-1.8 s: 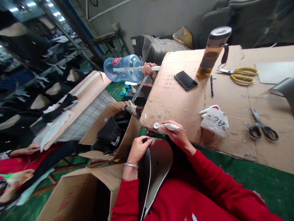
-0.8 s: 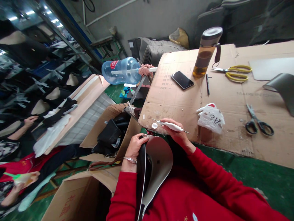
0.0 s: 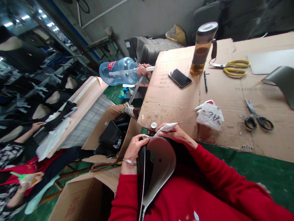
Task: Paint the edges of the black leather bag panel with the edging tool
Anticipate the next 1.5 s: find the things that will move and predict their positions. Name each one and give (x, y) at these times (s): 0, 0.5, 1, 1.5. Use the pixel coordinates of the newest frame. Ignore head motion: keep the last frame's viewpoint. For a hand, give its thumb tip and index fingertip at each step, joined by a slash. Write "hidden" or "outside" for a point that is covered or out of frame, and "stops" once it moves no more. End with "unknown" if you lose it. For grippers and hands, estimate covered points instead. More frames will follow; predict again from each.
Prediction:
black leather bag panel: (154, 171) (154, 171) (151, 174) (145, 181)
white edging tool: (168, 128) (165, 137) (171, 130) (173, 128)
left hand: (150, 139)/(149, 138) (146, 137)/(145, 137) (144, 141)/(142, 141) (129, 146)/(129, 144)
right hand: (160, 135)/(157, 133) (157, 143)/(153, 139) (161, 133)/(156, 129) (162, 130)/(159, 126)

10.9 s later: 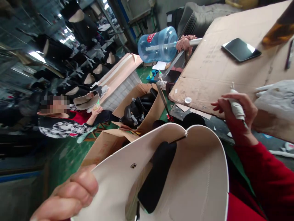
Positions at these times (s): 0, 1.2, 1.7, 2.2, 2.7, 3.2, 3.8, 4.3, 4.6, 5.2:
black leather bag panel: hidden (150, 164) (148, 165) (146, 170) (147, 170) (152, 168) (153, 167) (153, 167) (153, 168) (163, 166)
white edging tool: (237, 107) (162, 118) (168, 123) (168, 126) (173, 129) (174, 130) (175, 128) (176, 128) (176, 131) (180, 126)
right hand: (217, 104)/(222, 100) (156, 125)/(154, 115) (161, 130)/(161, 122) (165, 129)/(162, 126) (164, 134)/(164, 129) (167, 133)/(165, 128) (169, 132)/(168, 126) (169, 133)/(169, 127) (169, 135)/(169, 130) (169, 128)/(171, 124)

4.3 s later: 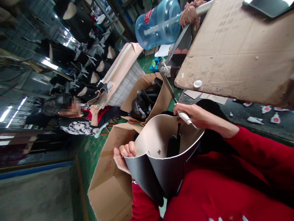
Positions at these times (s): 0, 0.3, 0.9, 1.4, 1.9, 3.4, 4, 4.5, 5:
black leather bag panel: (163, 157) (162, 158) (172, 157) (181, 162) (187, 157) (194, 131) (197, 132) (201, 132) (201, 134)
white edging tool: (184, 116) (185, 119) (189, 113) (184, 117) (192, 115) (227, 74) (241, 66) (232, 71) (230, 73)
left hand: (114, 148)/(125, 161) (98, 182)/(119, 176) (164, 115)/(171, 110) (178, 124)/(177, 122) (183, 120)/(183, 120) (193, 98)/(191, 99) (194, 96)/(192, 98) (201, 96)/(199, 97) (202, 100)/(199, 104)
right hand: (177, 122)/(176, 116) (177, 124)/(176, 118) (176, 117)/(179, 112) (172, 120)/(175, 114) (180, 117)/(182, 113) (208, 75)/(208, 79) (222, 68)/(219, 73) (216, 76)/(214, 83) (214, 76)/(215, 87)

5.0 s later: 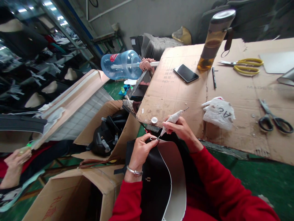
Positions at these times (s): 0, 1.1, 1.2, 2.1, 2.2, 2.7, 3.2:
white edging tool: (172, 120) (172, 119) (173, 119) (181, 116) (182, 116) (172, 123) (173, 122)
left hand: (159, 140)/(158, 143) (155, 139)/(156, 139) (155, 139)/(156, 138) (150, 137)/(148, 135) (150, 137)/(148, 135) (149, 137)/(147, 134) (150, 136)/(148, 133)
right hand: (162, 123)/(166, 129) (161, 120)/(162, 122) (160, 121)/(162, 122) (168, 116)/(168, 114) (169, 116)/(169, 113) (163, 129)/(162, 129) (163, 129)/(162, 129)

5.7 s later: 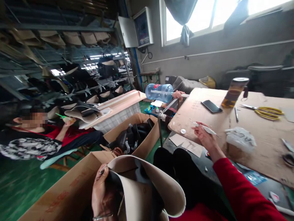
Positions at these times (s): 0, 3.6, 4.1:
black leather bag panel: (143, 189) (165, 169) (168, 168)
white edging tool: (208, 130) hidden (201, 131)
left hand: (110, 166)/(106, 165) (140, 146)/(136, 147) (141, 145)/(137, 146)

